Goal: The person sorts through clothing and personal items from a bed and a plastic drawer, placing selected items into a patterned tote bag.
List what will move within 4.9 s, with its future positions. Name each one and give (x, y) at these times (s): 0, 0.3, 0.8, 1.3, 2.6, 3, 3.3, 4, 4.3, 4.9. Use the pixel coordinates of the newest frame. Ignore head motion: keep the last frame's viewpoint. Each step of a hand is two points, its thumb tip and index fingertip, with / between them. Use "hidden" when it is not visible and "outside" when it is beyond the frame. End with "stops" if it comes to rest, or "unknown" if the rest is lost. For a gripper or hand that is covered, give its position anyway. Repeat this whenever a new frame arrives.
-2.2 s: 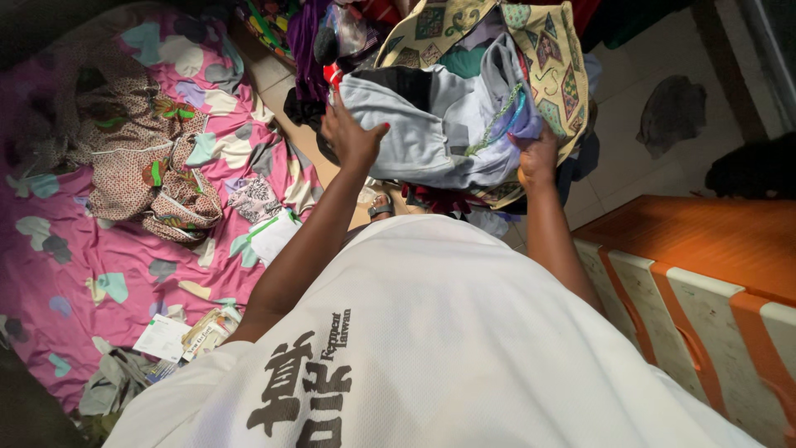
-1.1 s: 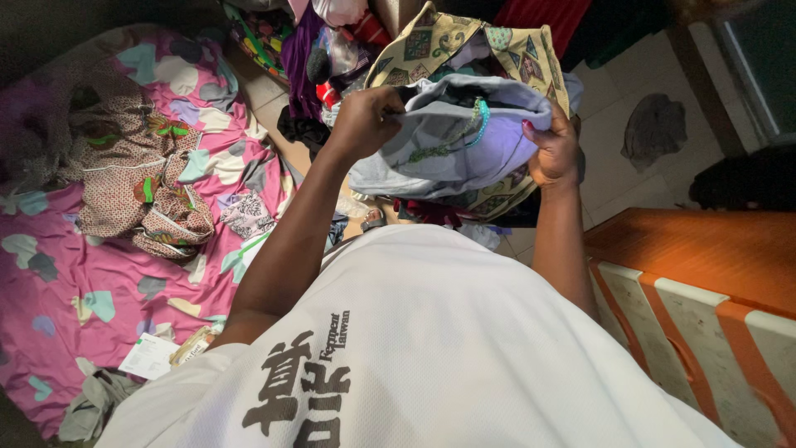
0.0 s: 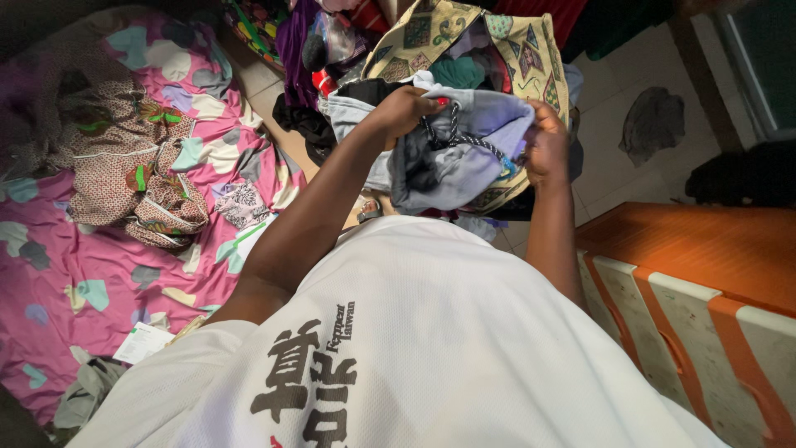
light blue-grey drawstring sweatpants: (450, 144) (437, 139) (433, 132) (445, 109) (433, 139) (425, 148) (421, 143) (513, 92) (442, 133) (424, 146)
left hand: (440, 106)/(441, 108) (436, 94)/(443, 96) (398, 71)/(413, 77) (480, 112)/(484, 67) (424, 102)/(429, 87) (428, 101)/(446, 80) (407, 87)/(411, 58) (461, 74)/(429, 21) (399, 133)/(390, 91) (404, 131)/(397, 85)
right hand: (517, 128)/(515, 103) (469, 130)/(468, 100) (461, 167)/(478, 138) (456, 135)/(443, 128) (453, 122)/(445, 113) (443, 118)/(448, 89) (469, 114)/(451, 102) (585, 53)/(567, 28) (514, 96)/(503, 88) (451, 123)/(444, 114)

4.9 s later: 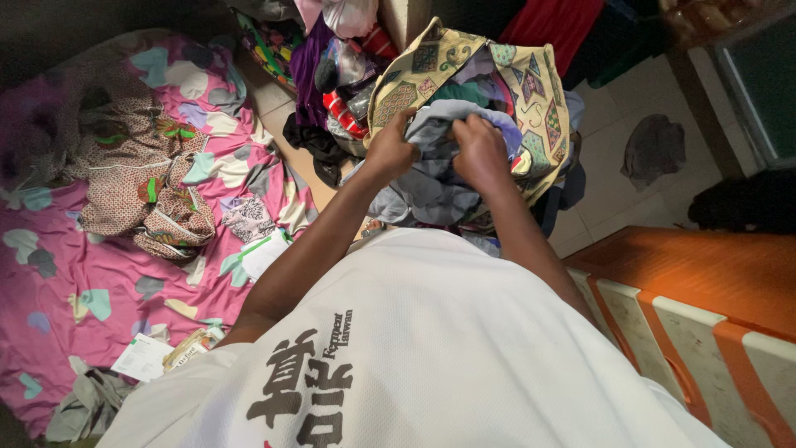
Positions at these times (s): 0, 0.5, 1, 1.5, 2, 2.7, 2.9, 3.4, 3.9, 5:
light blue-grey drawstring sweatpants: (435, 167) (482, 140) (481, 139) (469, 159) (428, 153) (435, 158) (450, 166) (441, 174) (446, 177) (446, 160)
left hand: (416, 152)/(412, 108) (420, 100)/(444, 58) (477, 138)/(463, 115) (458, 150)/(435, 151) (379, 95)/(377, 101) (406, 125)/(385, 129) (395, 149)/(387, 154) (419, 136)/(406, 108) (430, 167)/(436, 153) (415, 169)/(423, 150)
right hand: (463, 146)/(457, 138) (595, 115)/(612, 107) (516, 106)/(528, 100) (539, 124)/(541, 108) (478, 196)/(466, 194) (483, 143)/(479, 151) (497, 152)/(488, 158) (463, 186)/(482, 196) (475, 222)/(487, 228) (500, 149)/(495, 143)

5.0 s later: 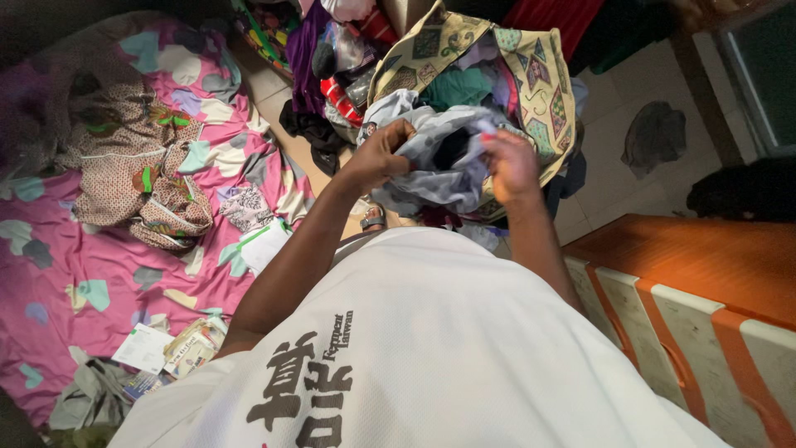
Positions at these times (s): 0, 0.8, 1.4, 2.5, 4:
light blue-grey drawstring sweatpants: (435, 157) (442, 151) (444, 148) (455, 152) (440, 157)
left hand: (405, 167)/(412, 148) (449, 138)/(434, 140) (422, 136)/(420, 146) (437, 144)/(435, 127) (422, 147)/(428, 138)
right hand: (490, 144)/(484, 138) (520, 124)/(511, 110) (521, 127)/(526, 123) (492, 121)/(500, 117) (463, 145)/(442, 136)

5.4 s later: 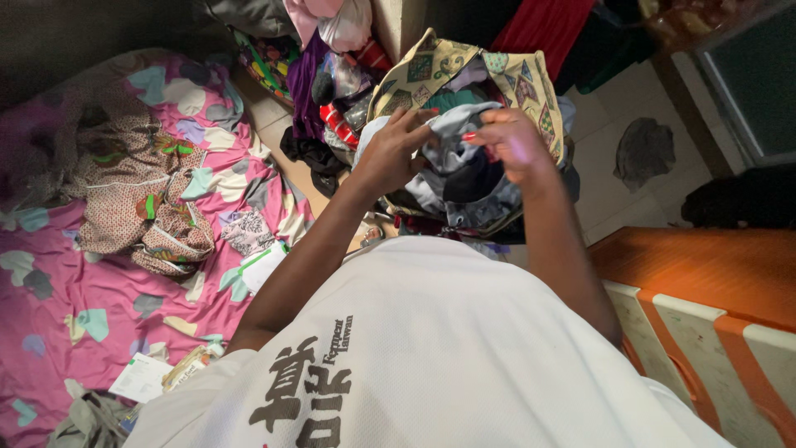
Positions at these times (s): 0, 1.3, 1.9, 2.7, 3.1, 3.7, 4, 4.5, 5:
light blue-grey drawstring sweatpants: (450, 164) (468, 142) (456, 143) (445, 151) (446, 150) (443, 156) (444, 156) (439, 159) (461, 146)
left hand: (422, 164)/(429, 150) (455, 138)/(469, 102) (444, 112)/(436, 103) (428, 123)/(425, 120) (435, 117)/(430, 114) (437, 131)/(436, 122) (433, 138)/(443, 91) (443, 136)/(449, 98) (431, 147)/(434, 129)
right hand: (475, 138)/(482, 140) (529, 99)/(513, 80) (483, 128)/(495, 134) (521, 123)/(510, 119) (488, 136)/(468, 122) (471, 151)/(475, 147) (467, 135)/(468, 139) (458, 145)/(458, 155) (525, 114)/(513, 106)

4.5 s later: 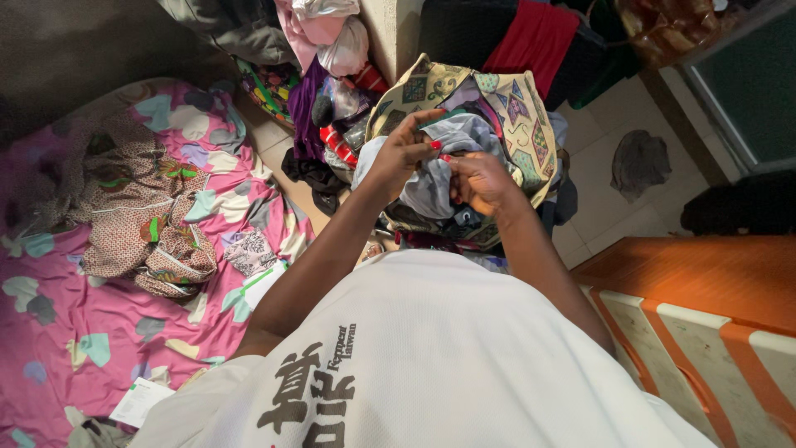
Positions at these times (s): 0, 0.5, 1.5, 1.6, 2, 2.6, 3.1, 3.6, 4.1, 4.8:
light blue-grey drawstring sweatpants: (433, 174) (453, 160) (441, 168) (441, 167) (432, 157) (456, 145) (435, 169) (468, 151) (457, 155) (434, 177)
left hand: (435, 152)/(440, 116) (426, 162)/(427, 145) (437, 146)/(430, 156) (434, 143)/(430, 154) (397, 118)/(403, 118) (447, 139)/(430, 149) (421, 114)/(434, 134) (409, 171)/(419, 167) (422, 141)/(418, 139) (401, 163)/(410, 147)
right hand: (451, 160)/(451, 170) (512, 128)/(500, 121) (454, 132)/(472, 144) (456, 138)/(466, 152) (462, 163)/(471, 164) (432, 181)/(432, 170) (440, 171)/(433, 155) (551, 95)/(556, 101) (525, 105)/(527, 107) (474, 166)/(475, 166)

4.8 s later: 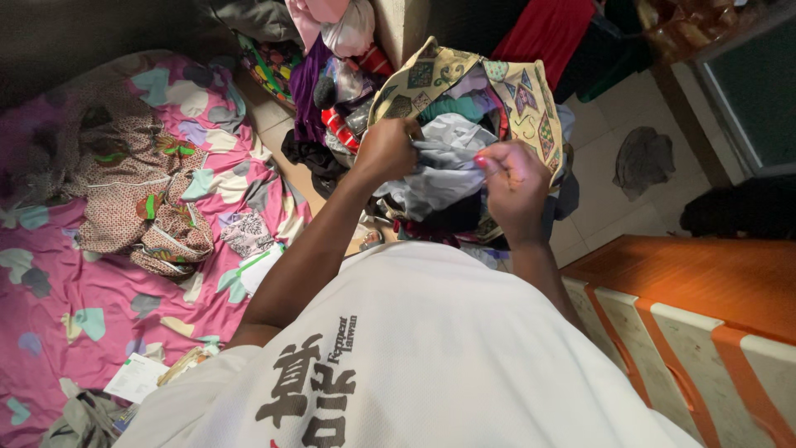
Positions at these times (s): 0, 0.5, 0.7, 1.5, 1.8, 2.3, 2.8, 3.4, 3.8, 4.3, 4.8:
light blue-grey drawstring sweatpants: (442, 167) (435, 159) (436, 151) (459, 149) (422, 148) (454, 159) (444, 161) (462, 159) (440, 157) stops
left hand: (408, 150)/(418, 134) (419, 131)/(426, 123) (414, 132)/(418, 116) (449, 151)/(454, 139) (468, 170)/(476, 153) (425, 136)/(438, 94) (381, 146)/(387, 131) (469, 175)/(475, 116) (422, 140)/(432, 122) (426, 134)/(437, 116) (423, 114)/(436, 117)
right hand: (484, 158)/(485, 158) (439, 189)/(447, 159) (440, 187)/(453, 166) (447, 183)/(439, 177) (424, 188)/(419, 168) (468, 157)/(465, 146) (492, 191)/(469, 168) (483, 123)/(497, 101) (505, 131)/(500, 100) (467, 147)/(469, 141) (475, 128)/(471, 128)

